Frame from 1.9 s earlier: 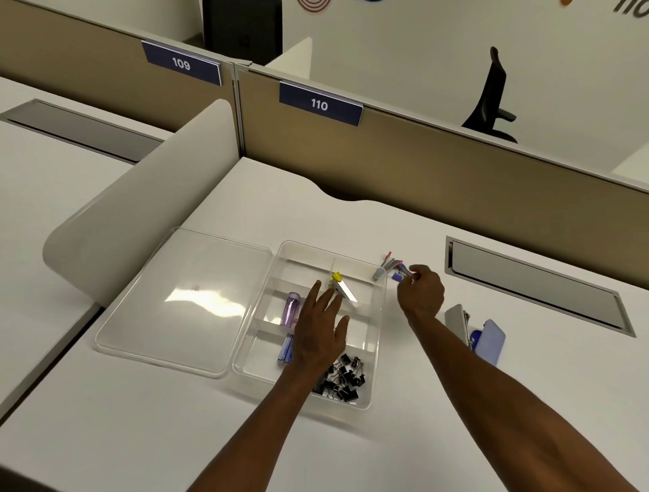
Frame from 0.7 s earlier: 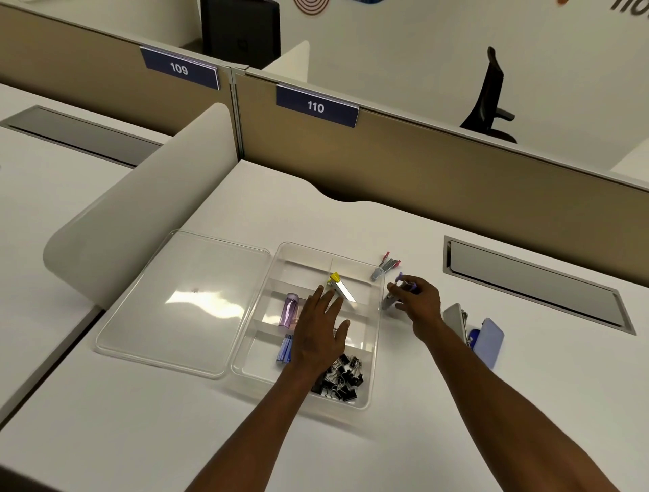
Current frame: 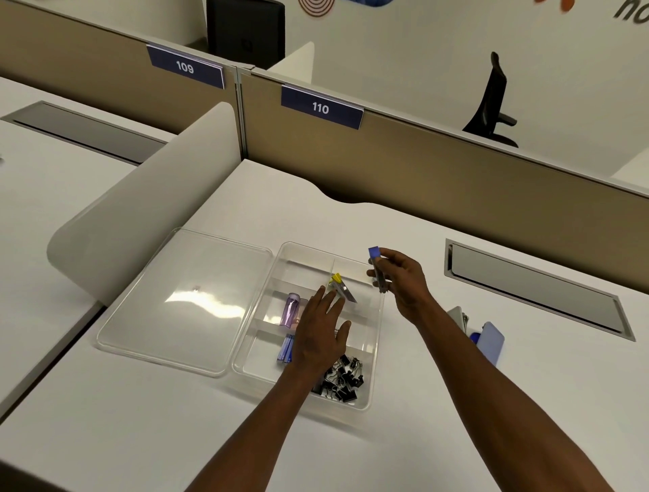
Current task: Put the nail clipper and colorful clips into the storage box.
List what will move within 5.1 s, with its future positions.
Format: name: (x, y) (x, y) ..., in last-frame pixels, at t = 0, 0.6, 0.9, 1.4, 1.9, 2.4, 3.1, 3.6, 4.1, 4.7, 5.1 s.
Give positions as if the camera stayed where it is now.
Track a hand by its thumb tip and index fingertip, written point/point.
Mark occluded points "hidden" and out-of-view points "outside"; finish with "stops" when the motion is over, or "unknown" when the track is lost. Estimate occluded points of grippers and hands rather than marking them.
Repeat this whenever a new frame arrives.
blue-capped slim case: (378, 268) (356, 266) (350, 274) (345, 283) (348, 280) (347, 280) (350, 285) stops
red-capped slim cases: (387, 266) (387, 266) (387, 266) (387, 266) (387, 266) (387, 266) (387, 266) (387, 267) (396, 292) (386, 261) (358, 269)
right hand: (377, 262)/(374, 253) (352, 264)/(352, 259) (345, 272)/(349, 270) (354, 282)/(347, 277) (346, 288)/(350, 277) (349, 292)/(349, 273) (407, 281)/(405, 261) (386, 293)/(384, 269) (393, 303)/(401, 292) (385, 264)/(388, 254) (364, 277)/(364, 271)

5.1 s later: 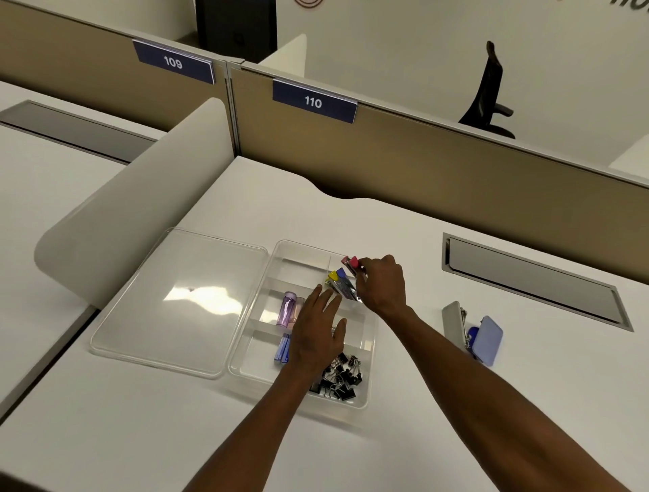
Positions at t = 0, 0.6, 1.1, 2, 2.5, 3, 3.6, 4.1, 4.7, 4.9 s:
red-capped slim cases: (354, 267) (354, 273) (353, 273) (353, 276) (356, 281) stops
black binder clip: hidden hidden hidden (497, 398) (497, 398) (483, 397) (468, 396) (356, 374) hidden hidden
left hand: (342, 319)/(337, 295) (342, 319)/(337, 295) (343, 319)/(337, 295) (342, 321)/(337, 296) (341, 323)/(338, 297) (351, 321)/(347, 303) (315, 360)/(317, 337) (313, 364)/(314, 341) (310, 364)/(316, 345) (312, 364)/(317, 347)
right hand: (361, 274)/(361, 267) (358, 283)/(363, 276) (359, 287)/(361, 278) (359, 303)/(355, 284) (355, 343)/(360, 317) (476, 391)/(484, 370) (467, 399)/(462, 392) (356, 374)/(355, 367) (449, 333)/(463, 323) (455, 330)/(469, 325)

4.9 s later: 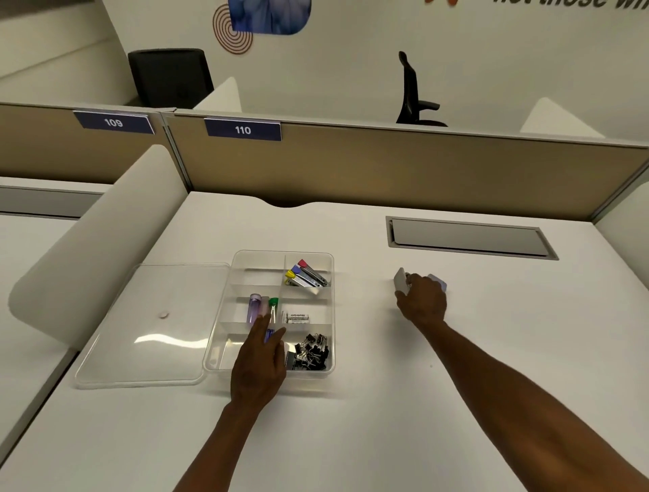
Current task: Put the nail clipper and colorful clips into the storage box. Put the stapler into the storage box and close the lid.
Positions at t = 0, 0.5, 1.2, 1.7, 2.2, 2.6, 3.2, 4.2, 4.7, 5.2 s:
gray hole punch: (402, 283) (379, 291) (297, 292) (251, 273) (260, 268) stops
blue hole punch: (439, 283) (439, 283) (439, 283) (439, 283) (439, 283) (439, 283) hidden (341, 293) (272, 304) (254, 279)
left hand: (281, 347)/(283, 332) (283, 348)/(283, 329) (271, 290)/(269, 268) (236, 275)/(240, 261) (243, 264)/(255, 253) (244, 266)/(256, 261) (259, 271)/(260, 261) (295, 300)/(299, 297) (249, 301)/(257, 291) (242, 286)/(247, 269)
right hand: (399, 290)/(410, 283) (389, 290)/(390, 283) (309, 280)/(303, 270) (260, 261)/(258, 256) (276, 261)/(268, 261) (273, 261)/(268, 257) (397, 284)/(409, 275) (328, 309)/(330, 294) (280, 293)/(284, 279) (247, 275)/(252, 274)

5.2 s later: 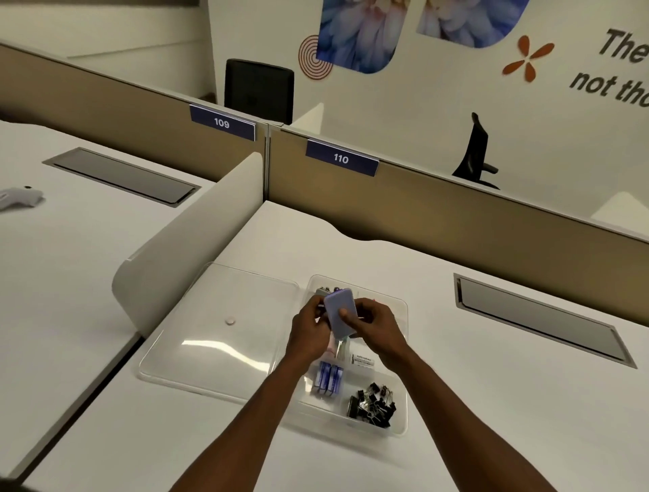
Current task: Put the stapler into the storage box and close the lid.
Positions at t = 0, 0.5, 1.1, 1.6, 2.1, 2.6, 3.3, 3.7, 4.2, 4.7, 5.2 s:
blue hole punch: (341, 312) (333, 302) (328, 310) (329, 309) (336, 318) stops
clear plastic lid: (221, 331) (221, 331) (221, 331) (221, 331) (221, 331) (229, 328) (312, 266) (324, 322) (354, 329) (353, 344) (350, 347)
left hand: (327, 316)/(337, 301) (321, 300)/(319, 276) (317, 305)/(318, 300) (319, 304)/(316, 296) (231, 346)/(224, 332) (189, 358)/(143, 346) (296, 332)/(304, 308) (318, 378)/(294, 315) (308, 413)/(295, 331) (298, 409)/(294, 338) (295, 401)/(292, 338)
right hand: (341, 309)/(342, 307) (342, 297)/(338, 293) (337, 311)/(331, 315) (339, 312)/(336, 309) (262, 382)/(265, 361) (247, 410)/(261, 397) (303, 303)/(302, 288) (375, 368)/(374, 343) (407, 413)/(417, 377) (386, 426)/(408, 393) (385, 425)/(414, 387)

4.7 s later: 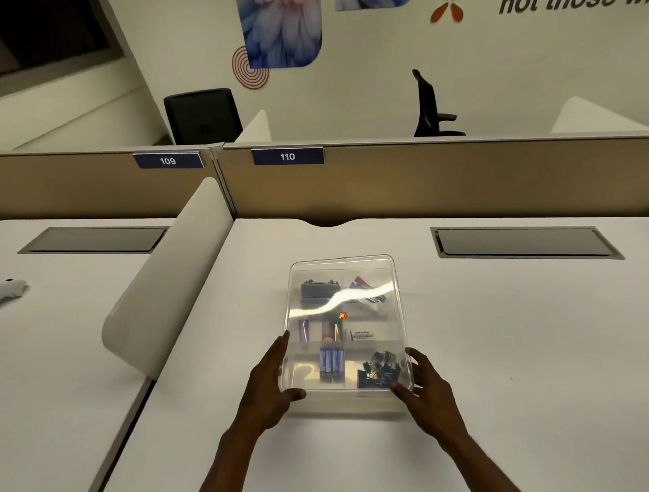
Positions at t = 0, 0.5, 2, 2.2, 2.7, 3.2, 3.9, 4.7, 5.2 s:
left hand: (306, 397)/(285, 335) (304, 391)/(285, 336) (340, 339)/(328, 319) (328, 317)/(322, 307) (326, 314)/(316, 285) (330, 289)/(310, 270) (332, 289)/(314, 265) (324, 288)/(305, 267) (318, 348)/(293, 319)
right hand: (391, 386)/(405, 350) (391, 385)/(410, 342) (346, 348)/(371, 310) (362, 313)/(382, 290) (360, 313)/(378, 282) (350, 292)/(372, 275) (343, 293)/(368, 267) (347, 296)/(369, 269) (359, 360)/(385, 322)

